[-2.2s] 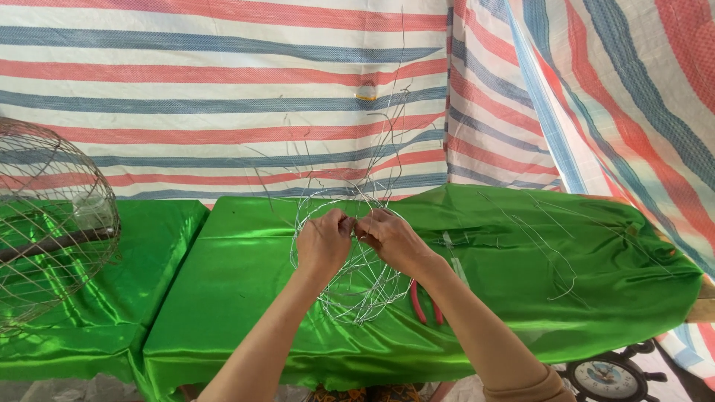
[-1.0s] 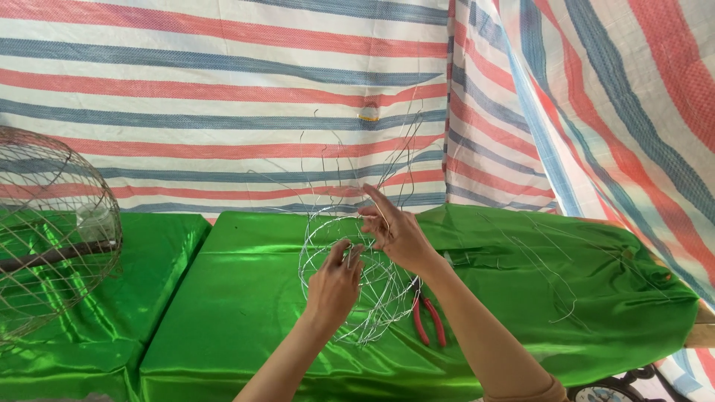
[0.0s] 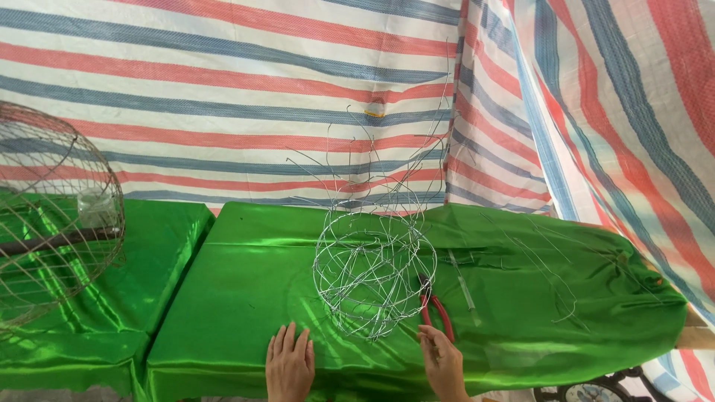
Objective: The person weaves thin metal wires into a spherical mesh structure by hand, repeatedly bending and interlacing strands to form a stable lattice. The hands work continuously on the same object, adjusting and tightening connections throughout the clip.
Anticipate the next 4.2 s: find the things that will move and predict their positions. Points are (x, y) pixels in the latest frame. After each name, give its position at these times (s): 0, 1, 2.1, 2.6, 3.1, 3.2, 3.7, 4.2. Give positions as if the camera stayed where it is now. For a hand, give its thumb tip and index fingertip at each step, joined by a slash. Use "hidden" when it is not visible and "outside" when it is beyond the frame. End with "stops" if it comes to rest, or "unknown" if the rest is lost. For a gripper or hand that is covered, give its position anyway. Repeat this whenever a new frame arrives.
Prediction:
left hand: (311, 345)/(306, 330) (312, 345)/(308, 331) (283, 364)/(282, 350) (276, 364)/(278, 347) (287, 358)/(283, 343) (309, 345)/(305, 330) (385, 302)/(388, 275) (393, 296)/(390, 259)
right hand: (422, 340)/(420, 328) (410, 338)/(407, 335) (384, 368)/(381, 368) unknown

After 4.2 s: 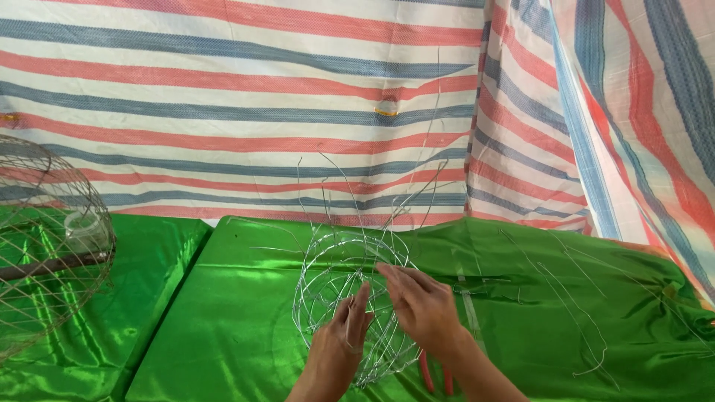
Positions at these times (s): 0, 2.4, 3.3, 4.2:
silver wire mesh sphere: (359, 301) (379, 305) stops
left hand: (368, 323)/(363, 285) (367, 314)/(368, 299) (366, 310)/(366, 287) (368, 305)/(369, 284)
right hand: (391, 285)/(384, 269) (386, 251)/(389, 247) (375, 234)/(396, 245) (342, 234)/(336, 226)

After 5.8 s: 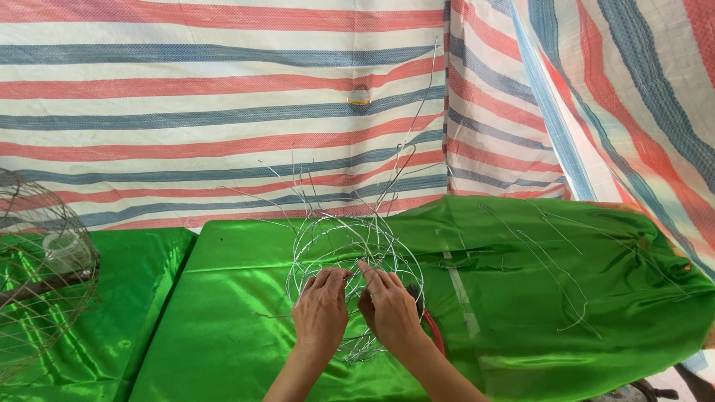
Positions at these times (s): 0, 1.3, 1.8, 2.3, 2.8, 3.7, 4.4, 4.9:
left hand: (341, 282)/(347, 275) (358, 319)/(368, 303) (353, 317)/(368, 301) (353, 305)/(353, 293) (355, 288)/(356, 286) (365, 307)/(363, 311) (364, 306)/(361, 305) (357, 300)/(353, 297)
right hand: (364, 295)/(364, 260) (357, 283)/(361, 283) (364, 281)/(365, 265) (368, 281)/(362, 247) (360, 286)/(353, 252) (367, 291)/(366, 301) (395, 273)/(393, 284) (390, 266)/(389, 270)

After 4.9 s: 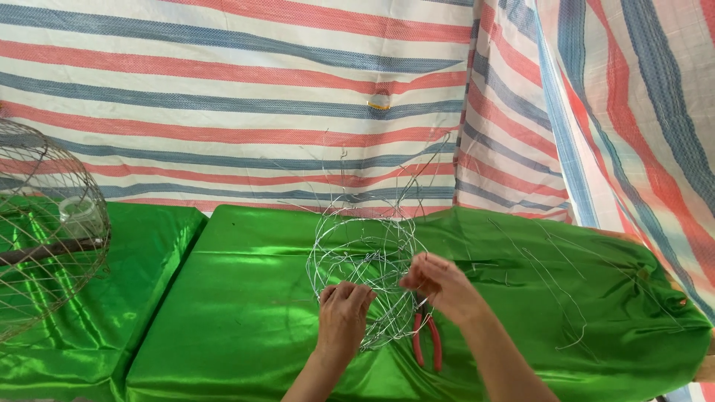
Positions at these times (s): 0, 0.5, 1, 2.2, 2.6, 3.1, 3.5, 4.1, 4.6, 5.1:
silver wire mesh sphere: (369, 278) (369, 277) (364, 277) (374, 287) (373, 289) (377, 286) (375, 284) (377, 283) (381, 286) (385, 290)
left hand: (374, 297)/(370, 293) (378, 302)/(371, 298) (377, 301)/(366, 297) (364, 286)/(367, 286) (349, 283)/(356, 257) (347, 274)/(360, 259) (355, 278)/(363, 261) (356, 282)/(367, 264) (348, 288)/(368, 264) (353, 292)/(375, 268)
right hand: (414, 266)/(412, 270) (423, 252)/(418, 253) (414, 246)/(407, 251) (428, 248)/(417, 253) (419, 250)/(410, 261) (430, 255)/(422, 270) (434, 248)/(418, 255) (436, 247)/(421, 256) (436, 259)/(422, 260) (412, 252)/(410, 270)

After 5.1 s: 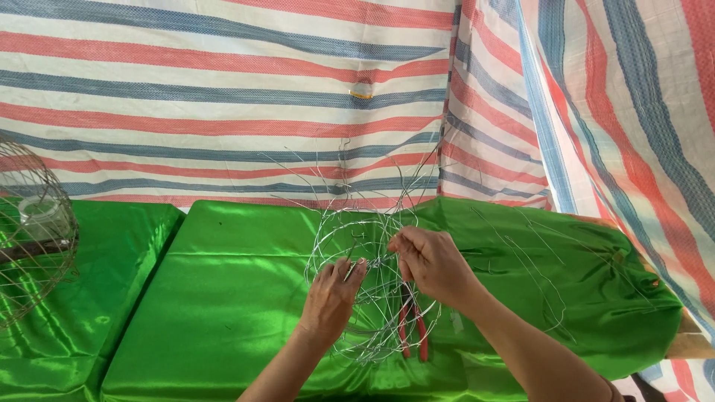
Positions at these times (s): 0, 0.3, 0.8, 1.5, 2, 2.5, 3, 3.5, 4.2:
silver wire mesh sphere: (370, 283) (365, 282) (356, 281) (354, 284) (358, 282) (355, 282) (354, 281) (353, 282) (363, 276)
left hand: (339, 285)/(361, 260) (338, 271)/(353, 248) (350, 257)/(346, 244) (340, 277)/(346, 252) (351, 277)/(348, 270) (351, 275)/(350, 263) (349, 276)/(348, 262) (347, 275)/(348, 264) (354, 275)/(353, 253)
right hand: (396, 243)/(394, 262) (397, 239)/(392, 246) (366, 235)/(369, 235) (386, 245)/(388, 253) (383, 274)/(386, 277) (379, 275)/(384, 286) (367, 294)/(376, 310) (380, 283)/(373, 280) (382, 283)/(375, 274)

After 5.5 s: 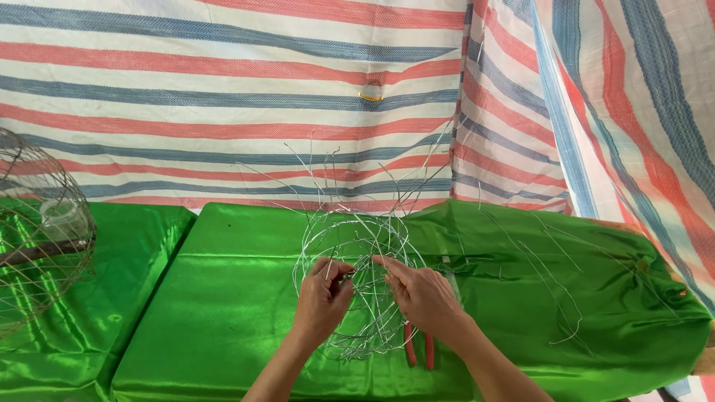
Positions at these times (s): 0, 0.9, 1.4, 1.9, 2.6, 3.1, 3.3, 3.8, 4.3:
left hand: (348, 281)/(353, 274) (351, 279)/(357, 265) (357, 278)/(357, 261) (338, 294)/(357, 259) (368, 274)/(361, 279) (367, 267)/(359, 271) stops
right hand: (389, 278)/(374, 258) (388, 284)/(373, 266) (388, 293)/(383, 287) (383, 288)/(378, 284) (388, 299)/(382, 289) (387, 301)/(380, 286) (386, 302)/(381, 286) (389, 293)/(376, 278) (390, 294)/(379, 280)

